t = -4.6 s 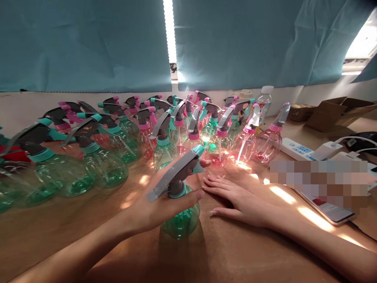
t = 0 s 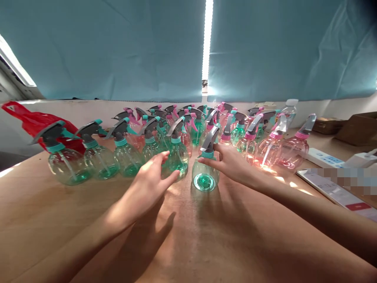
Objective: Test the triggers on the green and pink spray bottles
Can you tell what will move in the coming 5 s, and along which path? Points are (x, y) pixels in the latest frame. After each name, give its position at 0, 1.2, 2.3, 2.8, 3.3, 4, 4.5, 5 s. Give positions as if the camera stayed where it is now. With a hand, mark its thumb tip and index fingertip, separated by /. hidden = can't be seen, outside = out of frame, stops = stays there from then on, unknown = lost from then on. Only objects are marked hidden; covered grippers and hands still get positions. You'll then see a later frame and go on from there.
green spray bottle with teal trigger: (206, 165) (219, 177) (216, 172) (216, 172) (217, 170) (216, 172) stops
left hand: (180, 168)/(169, 153) (231, 161)/(238, 147) (224, 160)/(232, 150) (226, 162)/(235, 147) (228, 164)/(241, 142) (227, 161)/(234, 147) (229, 163)/(239, 147) (224, 163)/(231, 162)
right hand: (198, 159)/(204, 155) (240, 198)/(230, 176) (242, 202)/(231, 176) (243, 200)/(231, 176) stops

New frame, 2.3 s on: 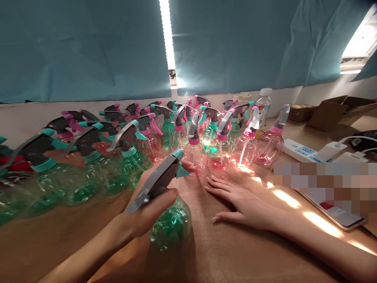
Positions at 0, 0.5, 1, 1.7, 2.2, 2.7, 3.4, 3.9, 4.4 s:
left hand: (178, 188)/(192, 169) (181, 192)/(194, 165) (182, 195)/(197, 162) (182, 189)/(193, 165) (182, 194)/(198, 166) (177, 194)/(188, 189) (185, 184)/(190, 161) (188, 187)/(196, 161) (188, 187)/(196, 162)

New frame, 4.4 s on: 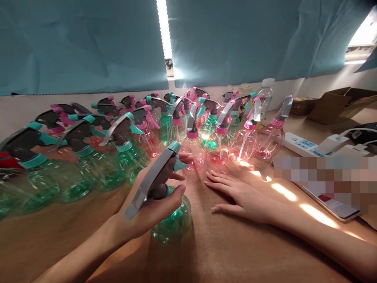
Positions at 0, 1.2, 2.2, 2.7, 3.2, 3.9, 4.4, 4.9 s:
green spray bottle with teal trigger: (167, 202) hidden (180, 201) (181, 199) (181, 198) (178, 202) (176, 195) (179, 195)

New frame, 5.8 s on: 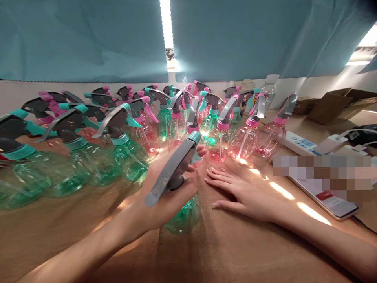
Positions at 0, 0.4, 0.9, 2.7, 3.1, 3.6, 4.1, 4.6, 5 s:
green spray bottle with teal trigger: (178, 193) (179, 195) hidden (161, 185) (161, 161) (163, 150) (162, 145) (159, 140) (159, 140)
pink spray bottle with grey head: (192, 130) (192, 130) (192, 130) (192, 130) (192, 130) (192, 130) (192, 130) (192, 130) (192, 142)
left hand: (198, 176)/(212, 150) (192, 181)/(206, 173) unknown
right hand: (216, 209)/(205, 179) (216, 209)/(205, 179) (215, 210)/(204, 179) (155, 209)/(159, 164) (152, 182)/(160, 156) (156, 168)/(163, 149) (158, 159)/(166, 145) (200, 147)/(203, 141) (186, 139)/(194, 122)

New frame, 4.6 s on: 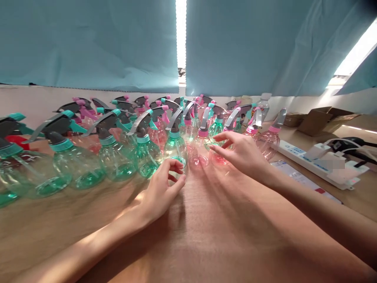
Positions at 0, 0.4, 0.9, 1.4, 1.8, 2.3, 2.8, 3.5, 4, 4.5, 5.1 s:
pink spray bottle with grey head: (201, 143) (201, 142) (210, 154) (221, 177) (210, 169) (206, 165) (205, 166) (202, 170) (206, 172) stops
left hand: (185, 174)/(183, 170) (196, 174)/(192, 170) (210, 153)/(197, 138) (233, 161)/(235, 154) (217, 156)/(226, 141) (214, 153)/(222, 136) (213, 153)/(223, 141) (210, 158)/(212, 158) (214, 161)/(218, 157) (219, 159)/(225, 150) (214, 160)/(220, 151)
right hand: (211, 146)/(212, 142) (197, 140)/(203, 127) (202, 151)/(206, 146) (217, 200)/(213, 167) (225, 186)/(218, 174) stops

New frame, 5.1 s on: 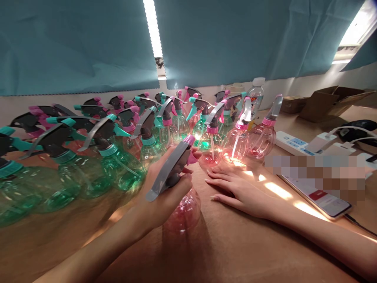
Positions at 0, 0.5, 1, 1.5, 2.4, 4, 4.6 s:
pink spray bottle with grey head: (179, 193) (179, 193) (175, 198) (174, 199) (177, 189) hidden (179, 189)
left hand: (187, 176)/(196, 164) (188, 178)/(202, 158) (186, 183)/(196, 176) (182, 182)/(190, 176) (185, 172)/(191, 167) unknown

